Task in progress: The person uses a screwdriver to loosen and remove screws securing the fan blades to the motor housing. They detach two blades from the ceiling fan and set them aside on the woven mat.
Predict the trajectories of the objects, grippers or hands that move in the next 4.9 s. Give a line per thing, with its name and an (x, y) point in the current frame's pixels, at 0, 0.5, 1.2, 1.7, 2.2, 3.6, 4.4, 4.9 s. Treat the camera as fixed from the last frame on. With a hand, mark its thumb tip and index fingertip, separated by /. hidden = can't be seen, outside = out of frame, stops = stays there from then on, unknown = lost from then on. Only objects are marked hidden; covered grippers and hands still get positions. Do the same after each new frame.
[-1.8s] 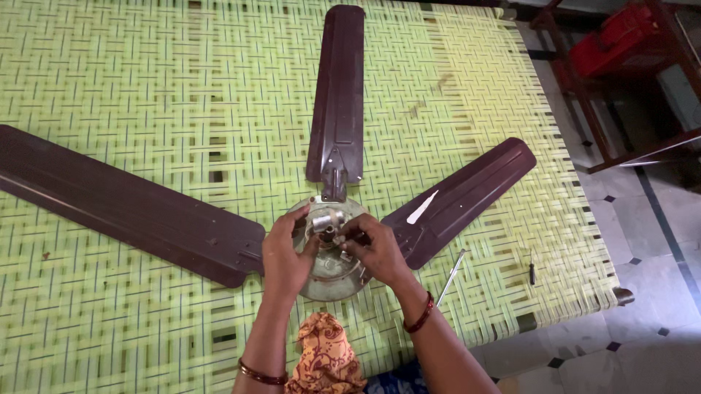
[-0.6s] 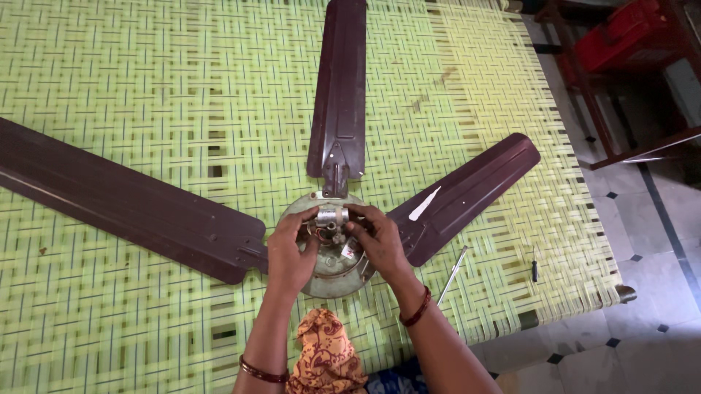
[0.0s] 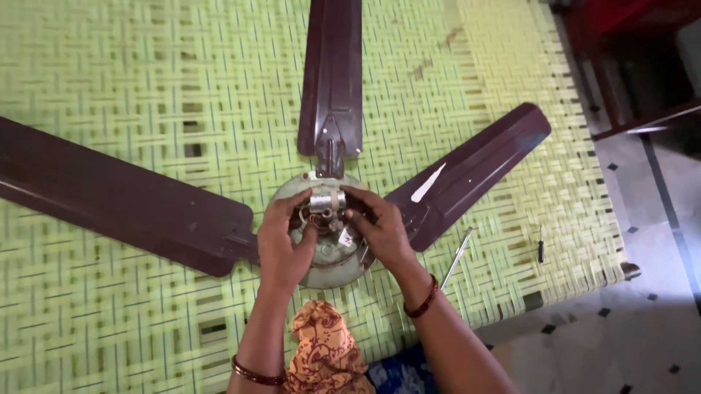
long steel screwdriver shaft: (457, 258) (457, 258) (457, 258) (457, 258) (457, 258) (451, 252) (404, 224) (432, 183)
left hand: (311, 224)/(308, 190) (306, 230)/(302, 194) (308, 223)/(304, 203) (313, 230)/(311, 189) (318, 229)/(311, 191) (315, 234)/(313, 193) (355, 248)/(366, 223) (371, 258)/(359, 223)
right hand: (347, 214)/(344, 189) (345, 215)/(342, 186) (348, 215)/(345, 190) (354, 211)/(351, 206) (428, 207)/(432, 206) (452, 239)/(470, 239) (410, 215)/(403, 211) (417, 205)/(409, 217)

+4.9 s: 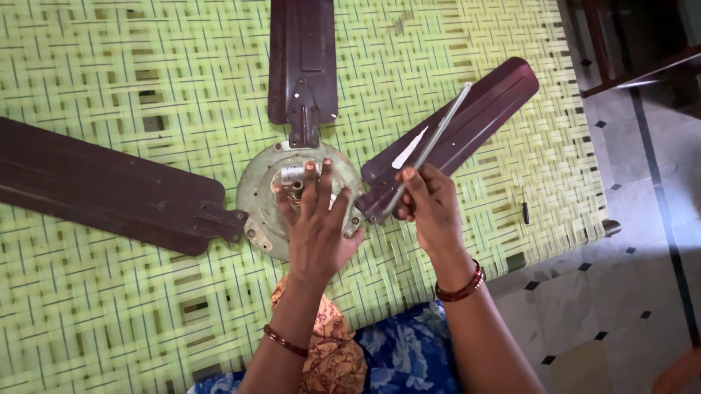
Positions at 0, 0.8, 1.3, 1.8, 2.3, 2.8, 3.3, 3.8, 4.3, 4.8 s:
ceiling fan with grey-green motor housing: (300, 201) (255, 190) (252, 189) (250, 187) stops
maroon fan blade with white streak: (448, 136) (448, 136) (448, 136) (448, 136) (448, 136) (448, 136) (448, 136) (410, 138) stops
long steel screwdriver shaft: (426, 152) (317, 105) (308, 121) (292, 140) (275, 149) (260, 170) (253, 174) (259, 182) (233, 172) (226, 172)
left hand: (360, 228)/(346, 192) (319, 218)/(310, 196) (311, 215)/(306, 188) (296, 211)/(302, 191) (294, 210)/(303, 194) (305, 195)/(306, 159) (301, 196)/(306, 179) (302, 194)/(288, 192) (278, 185)/(276, 171) (265, 184)/(265, 176)
right hand: (409, 172)/(400, 186) (350, 167)/(357, 168) (338, 178)/(346, 173) (324, 187)/(333, 179) (334, 188)/(321, 184) (325, 199)/(309, 188) (344, 182)/(327, 175) (361, 167)/(351, 152) (352, 169)/(348, 154) (352, 169)/(348, 154)

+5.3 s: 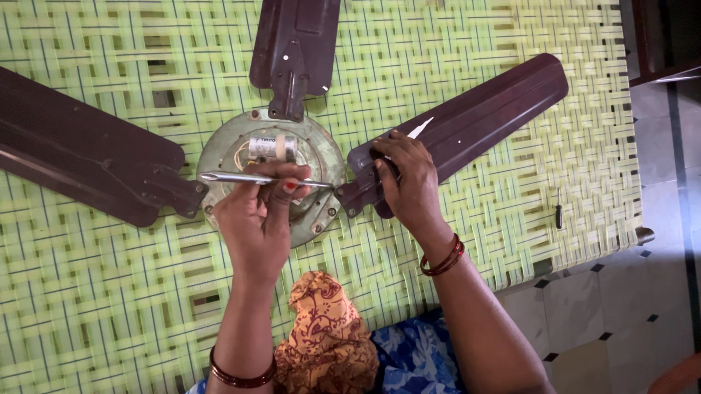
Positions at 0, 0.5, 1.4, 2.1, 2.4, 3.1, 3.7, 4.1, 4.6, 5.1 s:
long steel screwdriver shaft: (268, 181) (264, 180) (284, 184) (287, 199) (276, 191) (251, 183) (225, 185) (238, 173) (212, 203) (246, 203)
left hand: (292, 177)/(295, 167) (291, 179)/(293, 168) (299, 183)/(316, 170) (318, 194)/(303, 190) (298, 182)/(299, 170) (257, 173)/(254, 165) (210, 168)/(218, 161) (192, 171)/(219, 170) (186, 172)/(214, 181) (272, 176)/(236, 157)
right hand: (380, 162)/(377, 145) (380, 162)/(377, 145) (379, 162)/(377, 145) (372, 169)/(368, 152) (351, 189)/(357, 178) (340, 201)/(346, 183) (336, 196)/(343, 189) (334, 200)/(345, 189) stops

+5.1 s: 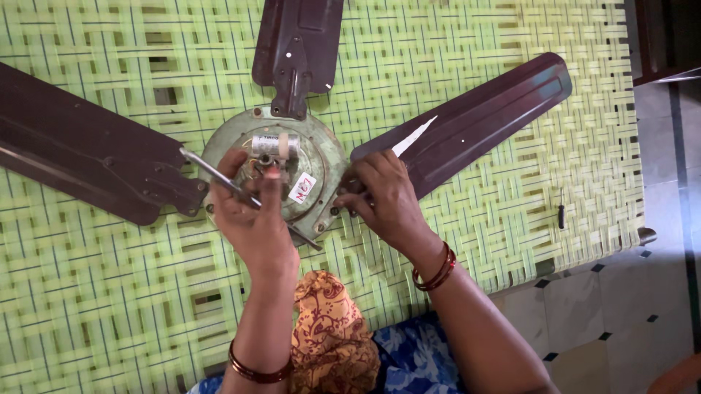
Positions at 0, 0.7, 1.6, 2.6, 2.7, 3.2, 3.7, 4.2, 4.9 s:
right hand: (339, 201)/(347, 184) (340, 197)/(347, 186) (333, 202)/(347, 187) (339, 198)/(341, 186) (341, 196)/(339, 186) (336, 199)/(336, 187) (340, 191)/(346, 184) (321, 215)/(320, 208) (331, 217)/(325, 192)

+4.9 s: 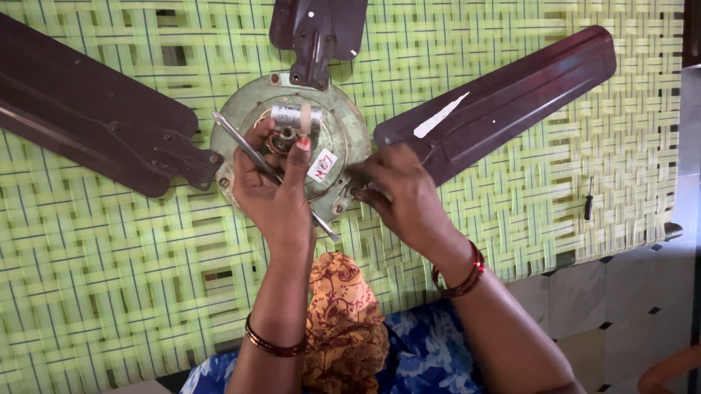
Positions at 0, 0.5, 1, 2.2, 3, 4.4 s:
ceiling fan with grey-green motor housing: (291, 153) (290, 154) (292, 153) (274, 169) (253, 169) (253, 167)
maroon fan blade with white streak: (490, 112) (488, 111) (506, 98) (513, 112) stops
long steel screwdriver shaft: (275, 176) (275, 178) (276, 176) (249, 186) (233, 187) (427, 135)
left hand: (302, 142)/(272, 123) (311, 145)/(272, 123) (310, 143)/(275, 124) (296, 154)/(256, 121) (211, 135)/(234, 121) (283, 138)/(274, 120)
right hand: (354, 195)/(350, 168) (397, 190)/(375, 134) (411, 172)/(382, 132) (339, 202)/(345, 208) (312, 244)/(315, 256) (380, 148)/(372, 151)

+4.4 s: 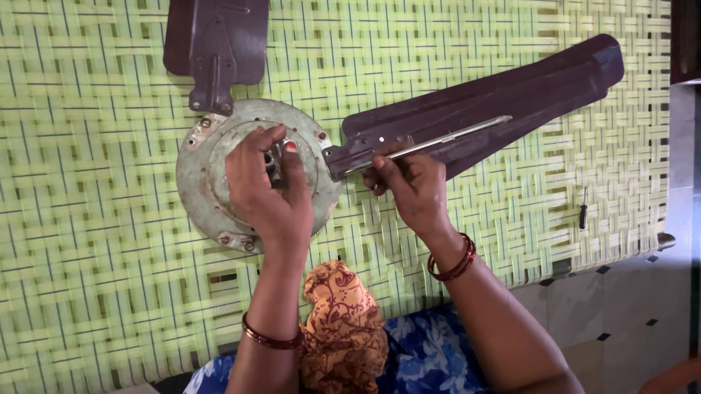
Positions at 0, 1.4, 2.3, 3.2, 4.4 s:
long steel screwdriver shaft: (425, 146) (387, 149) (392, 164) (416, 138) (387, 160)
right hand: (380, 158)/(372, 160) (358, 167)/(346, 157) (354, 170)/(348, 169) (365, 161)/(361, 156) (355, 167)/(347, 166)

